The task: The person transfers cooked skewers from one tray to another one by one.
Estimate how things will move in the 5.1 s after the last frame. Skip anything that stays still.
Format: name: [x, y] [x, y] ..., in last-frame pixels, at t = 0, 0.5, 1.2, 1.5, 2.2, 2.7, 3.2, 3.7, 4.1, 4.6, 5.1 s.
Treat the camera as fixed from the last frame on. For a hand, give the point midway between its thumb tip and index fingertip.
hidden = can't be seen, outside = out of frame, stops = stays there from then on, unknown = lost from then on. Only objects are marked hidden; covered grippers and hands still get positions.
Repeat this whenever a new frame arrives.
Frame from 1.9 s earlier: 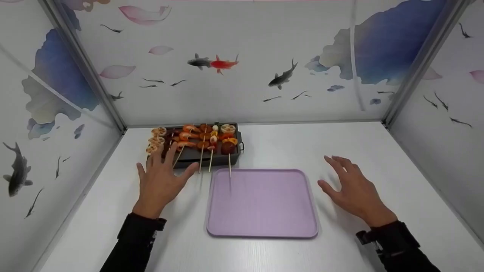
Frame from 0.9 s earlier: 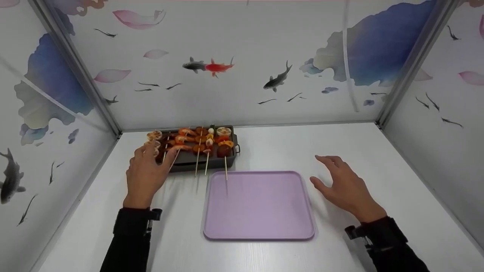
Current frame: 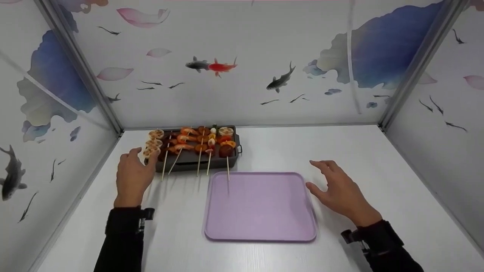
lotus root slice skewer: [154, 144] [154, 144] [154, 144] [155, 144] [155, 143] [152, 143] [150, 139] [153, 134] [160, 130] [171, 129] [185, 129]
left hand: [153, 152] [148, 159] [154, 169] [156, 170] [155, 170] [155, 169] [154, 167] [157, 164] [163, 162] [173, 162] [186, 164]
right hand: [312, 175] [308, 177] [303, 183] [302, 184] [305, 183] [309, 183] [311, 185] [311, 187] [310, 189] [308, 193] [308, 194]

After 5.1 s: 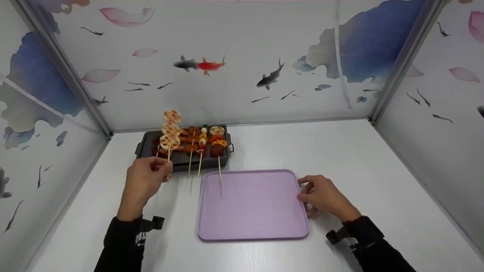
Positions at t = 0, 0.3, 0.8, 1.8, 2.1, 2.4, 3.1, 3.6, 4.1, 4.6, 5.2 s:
lotus root slice skewer: [171, 131] [180, 132] [198, 136] [228, 148] [235, 152] [241, 156] [256, 163] [267, 169] [276, 178] [282, 185] [288, 190]
left hand: [176, 165] [184, 167] [200, 173] [229, 187] [236, 191] [242, 195] [258, 201] [269, 208] [279, 215] [286, 223] [295, 231]

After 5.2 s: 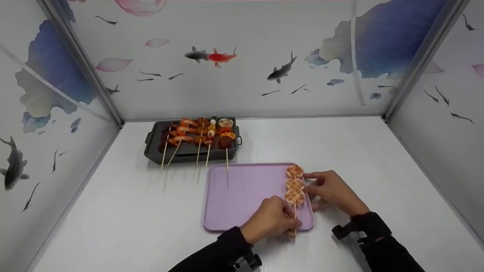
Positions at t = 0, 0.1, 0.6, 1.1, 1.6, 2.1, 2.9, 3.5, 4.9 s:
left hand: [301, 225] [303, 226] [306, 225] [308, 227] [306, 227] [291, 211] [272, 185] [261, 173] [211, 146]
right hand: [306, 184] [306, 184] [308, 187] [309, 194] stops

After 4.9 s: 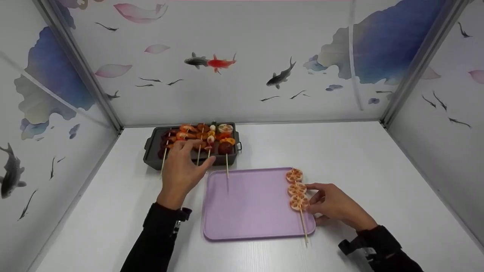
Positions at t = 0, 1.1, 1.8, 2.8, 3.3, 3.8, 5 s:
dark red octopus tentacle skewer: [166, 141] [166, 141] [166, 141] [166, 140] [164, 138] [162, 134] [176, 132]
left hand: [211, 152] [180, 151] [168, 157] [170, 163] [168, 162] [168, 159] [184, 159]

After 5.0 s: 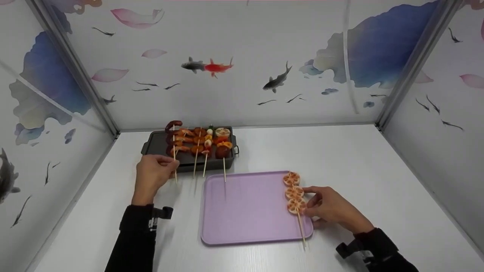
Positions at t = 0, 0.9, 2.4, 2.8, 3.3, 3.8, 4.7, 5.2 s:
dark red octopus tentacle skewer: [173, 136] [213, 134] [257, 169] [263, 176] [268, 181] [273, 184] [277, 187] [279, 187]
left hand: [181, 163] [216, 170] [257, 204] [264, 211] [271, 216] [277, 219] [285, 220] [291, 222]

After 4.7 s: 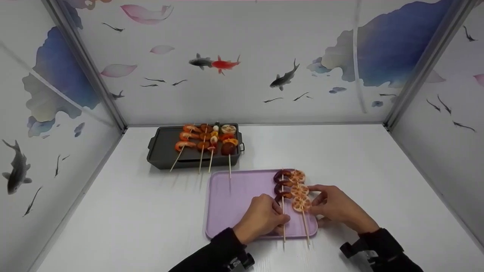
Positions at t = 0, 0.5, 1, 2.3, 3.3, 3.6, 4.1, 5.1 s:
left hand: [289, 218] [295, 220] [298, 223] [289, 207] [279, 189] [275, 183] [268, 174] [247, 158]

